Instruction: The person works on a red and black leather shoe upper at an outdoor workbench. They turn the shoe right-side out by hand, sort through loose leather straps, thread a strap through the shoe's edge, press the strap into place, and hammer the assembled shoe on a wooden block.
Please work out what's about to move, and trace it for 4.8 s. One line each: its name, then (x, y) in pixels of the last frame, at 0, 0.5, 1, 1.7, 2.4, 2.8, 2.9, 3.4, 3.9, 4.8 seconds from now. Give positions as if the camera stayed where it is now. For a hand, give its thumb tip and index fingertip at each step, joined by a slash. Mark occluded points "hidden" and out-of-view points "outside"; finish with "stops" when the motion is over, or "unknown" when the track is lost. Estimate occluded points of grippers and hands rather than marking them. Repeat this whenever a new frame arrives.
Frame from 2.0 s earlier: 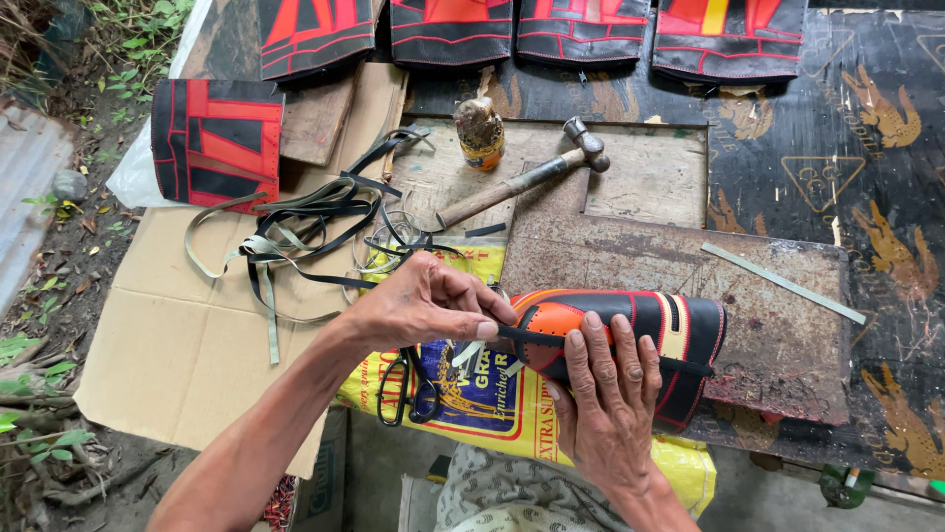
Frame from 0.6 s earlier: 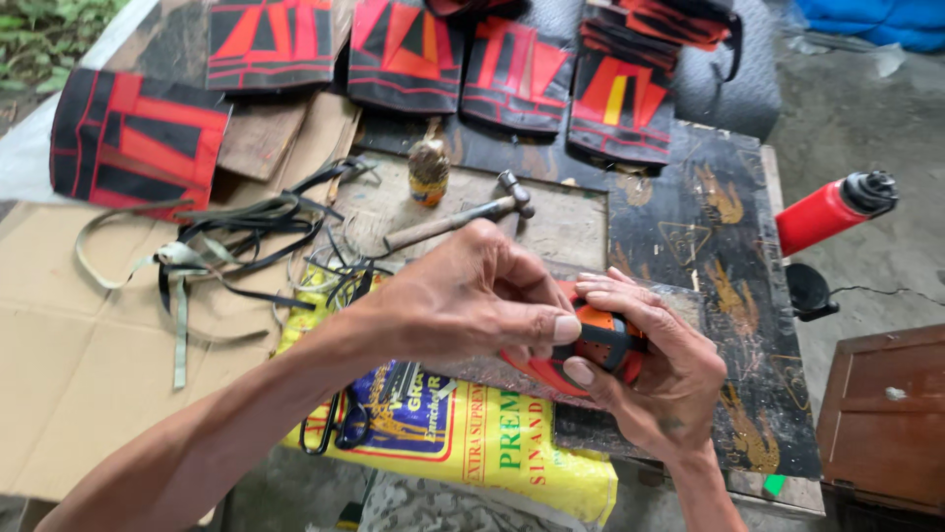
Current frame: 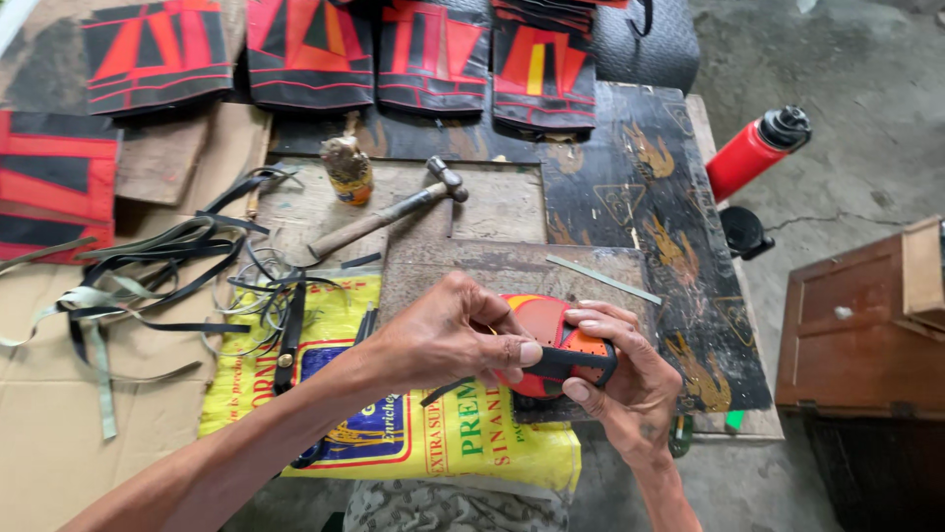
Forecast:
red and black leather shoe upper: (546, 343) (548, 358) (539, 368) (530, 367) (525, 371) (522, 373) (526, 376) (523, 389) (520, 387) (517, 379)
black leather strap: (569, 359) (576, 402) (571, 417) (568, 420) (566, 428) (557, 431) (549, 427) (532, 433) stops
left hand: (536, 354)/(525, 364) (543, 400)/(532, 403) (532, 407)/(533, 408) (540, 404)/(542, 411) (534, 415)/(531, 422) (534, 420)/(525, 425) (514, 413)/(495, 418) (488, 414)/(470, 415) (489, 410)/(471, 414) (487, 406)/(473, 408)
right hand: (562, 386)/(582, 329) (570, 428)/(590, 366) (567, 449)/(592, 381) (571, 452)/(586, 408) (565, 458)/(581, 419) (581, 459)/(569, 424) (582, 455)/(574, 425) (576, 474)/(569, 443) (573, 475)/(563, 445) (567, 486)/(516, 413)

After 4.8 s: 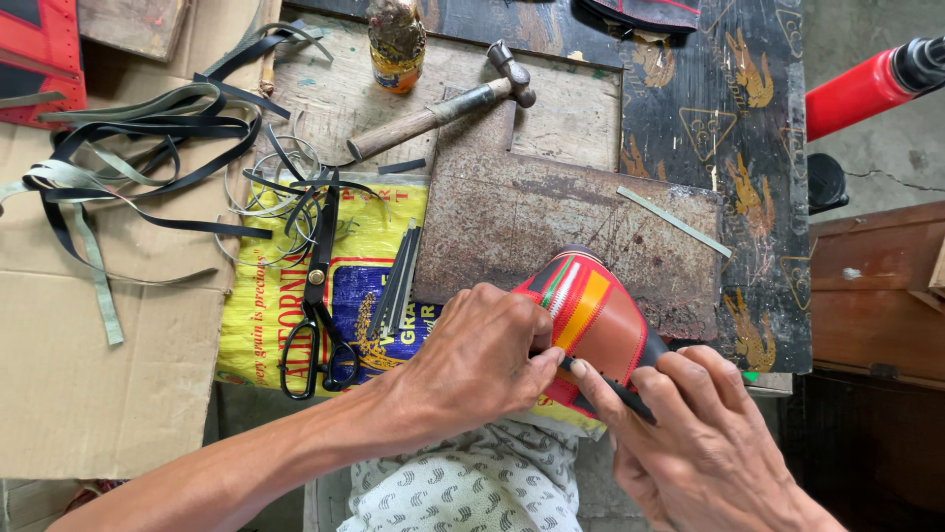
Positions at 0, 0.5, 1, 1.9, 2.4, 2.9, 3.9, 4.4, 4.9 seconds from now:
red and black leather shoe upper: (588, 328) (590, 324) (602, 323) (612, 324) (614, 328) (615, 330) (616, 322) (615, 321) (622, 328)
black leather strap: (605, 384) (556, 345) (563, 343) (555, 346) (548, 338) (547, 335) (526, 320) (529, 323) (584, 334)
left hand: (554, 355)/(534, 353) (514, 335)/(498, 320) (520, 328)/(494, 315) (535, 350)/(516, 327) (520, 328)/(499, 316) (523, 326)/(500, 315) (482, 308)/(455, 293) (489, 316)/(464, 301) (508, 306)/(479, 300)
right hand: (623, 441)/(585, 365) (647, 425)/(606, 352) (646, 425)/(613, 353) (607, 415)/(588, 338) (612, 415)/(586, 338) (597, 406)/(582, 330) (580, 389)/(573, 324) (575, 384)/(562, 325) (632, 392)/(646, 342)

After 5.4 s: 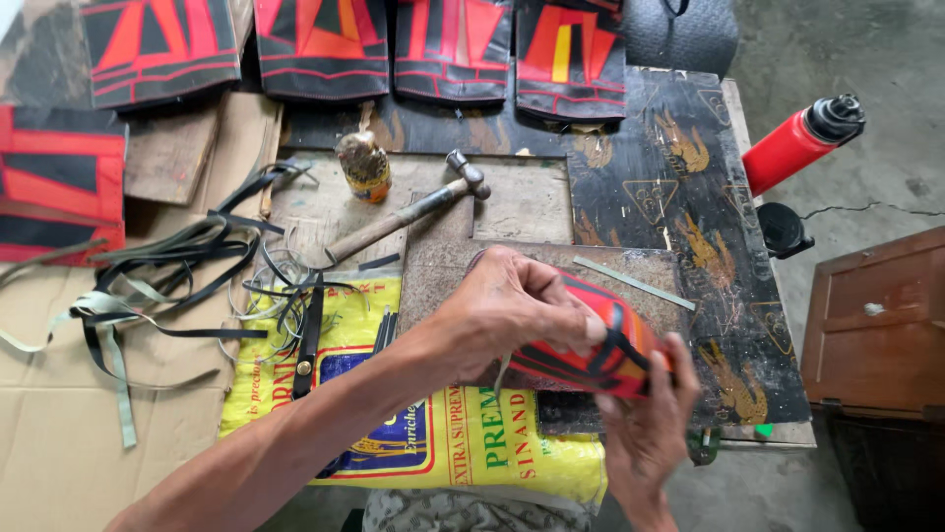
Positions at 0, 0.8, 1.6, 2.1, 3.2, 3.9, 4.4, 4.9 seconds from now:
red and black leather shoe upper: (576, 337) (538, 315) (546, 324) (550, 324) (552, 330) (555, 339) stops
black leather strap: (611, 343) (616, 358) (609, 376) (620, 373) (573, 348) (577, 368) (581, 365) (583, 362)
left hand: (586, 330)/(563, 330) (606, 359)/(598, 365) (578, 365)/(572, 366) (591, 361)/(587, 361) (526, 329)/(515, 322) (526, 347)/(520, 342) (526, 347)/(521, 339) (535, 348)/(526, 343)
right hand: (602, 394)/(656, 352) (583, 383)/(603, 322) (602, 406)/(619, 342) (612, 402)/(632, 336) (628, 398)/(621, 361) (640, 410)/(631, 378) (646, 409)/(632, 373) (629, 425)/(633, 370)

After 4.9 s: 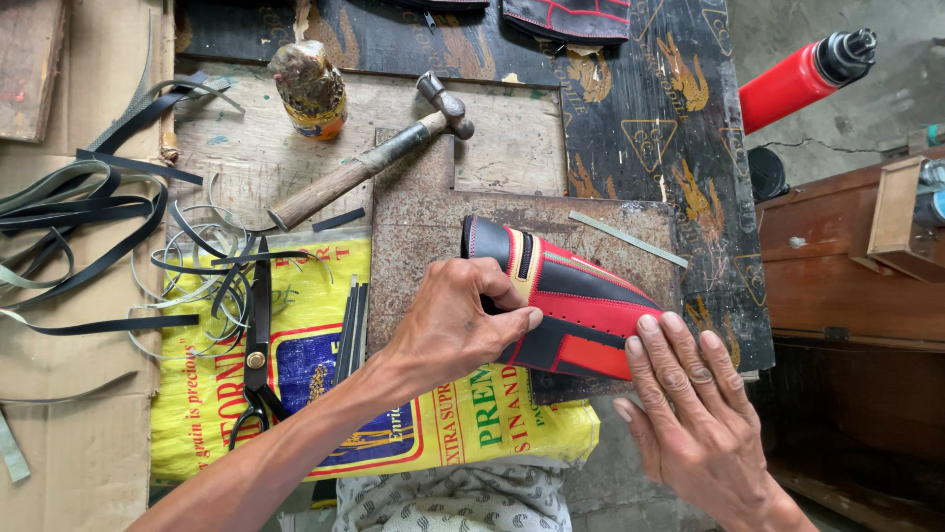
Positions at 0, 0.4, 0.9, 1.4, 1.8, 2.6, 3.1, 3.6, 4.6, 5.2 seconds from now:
black leather strap: (582, 332) (573, 327) (552, 321) (538, 322) (520, 318) (516, 319) (504, 309) (492, 304) (496, 311) (497, 313)
left hand: (531, 319)/(519, 312) (534, 316)/(523, 309) (532, 313)/(519, 308) (509, 325)/(492, 315) (472, 313)/(455, 308) (469, 312)/(457, 309) (472, 307)/(462, 303) (447, 299)/(441, 300) (459, 304)/(458, 305) (459, 309)/(453, 306)
right hand: (626, 394)/(635, 339) (597, 396)/(612, 331) (554, 393)/(574, 317) (560, 386)/(569, 319) (559, 382)/(561, 317) (562, 381)/(555, 319) (533, 375)/(529, 306) (532, 367)/(527, 302) (534, 372)/(528, 310) (534, 374)/(527, 312)

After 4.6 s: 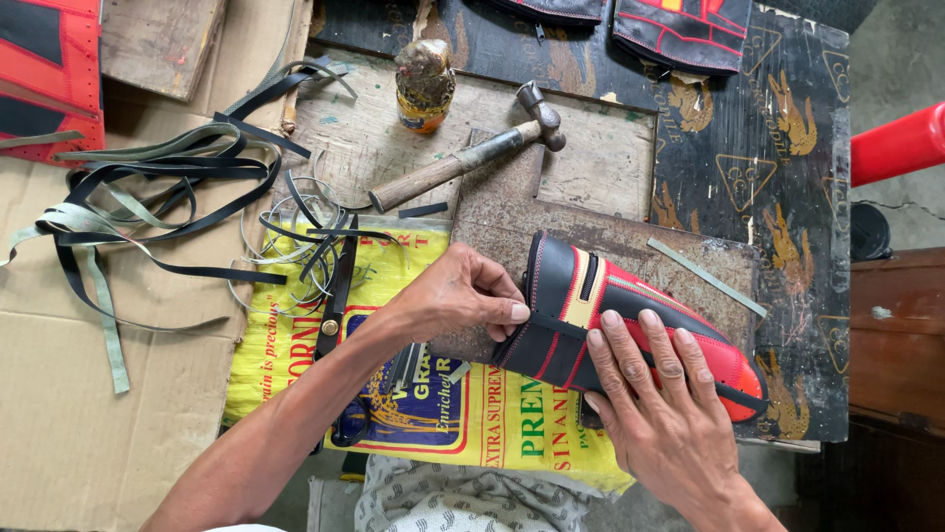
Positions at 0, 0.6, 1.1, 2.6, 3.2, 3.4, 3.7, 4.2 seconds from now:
black leather strap: (561, 327) (561, 329) (565, 332) (632, 339) (619, 331) (591, 321) (594, 324) (607, 321)
left hand: (525, 313)/(522, 314) (524, 318)/(516, 315) (541, 322)/(513, 281) (608, 335)/(614, 290) (595, 313)/(605, 280) (558, 271)/(566, 273) (549, 303)/(557, 266) (577, 315)/(585, 270)
right hand: (590, 395)/(596, 332) (590, 397)/(594, 334) (590, 397)/(594, 334) (630, 388)/(672, 324) (647, 348)/(675, 276) (646, 349)/(675, 275) (645, 348)/(677, 275) (648, 340)/(679, 271)

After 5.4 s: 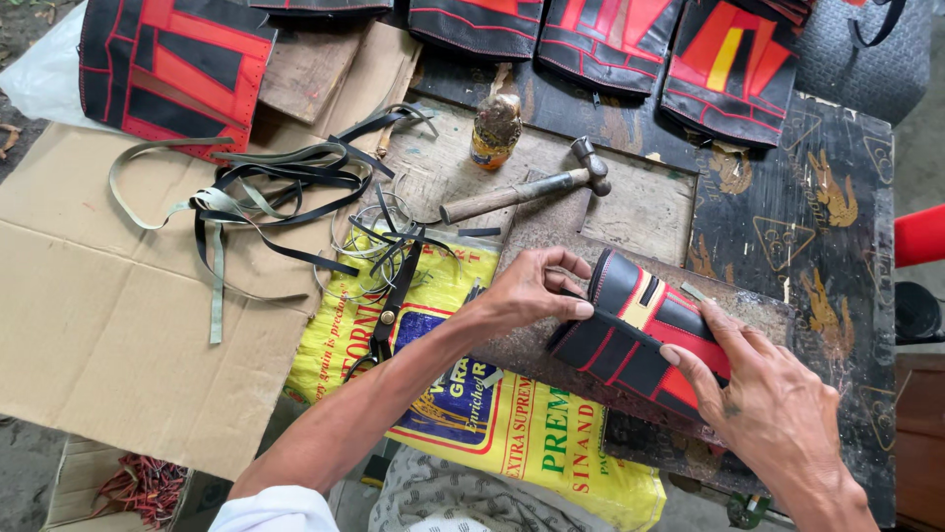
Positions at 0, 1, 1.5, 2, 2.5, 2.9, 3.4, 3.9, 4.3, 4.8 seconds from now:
large black scissors: (387, 318) (381, 355) (459, 404) (513, 389) (513, 389) (518, 387) (522, 390) (521, 393) (521, 393) (438, 362)
left hand: (585, 309)/(588, 275) (375, 434)/(360, 429) (450, 505)/(444, 457) (493, 479)/(481, 427) (483, 475)/(471, 415) (490, 475)/(486, 430) (490, 482)/(506, 450) (495, 489)/(514, 461) (498, 488)/(513, 465) (420, 457)/(431, 425)

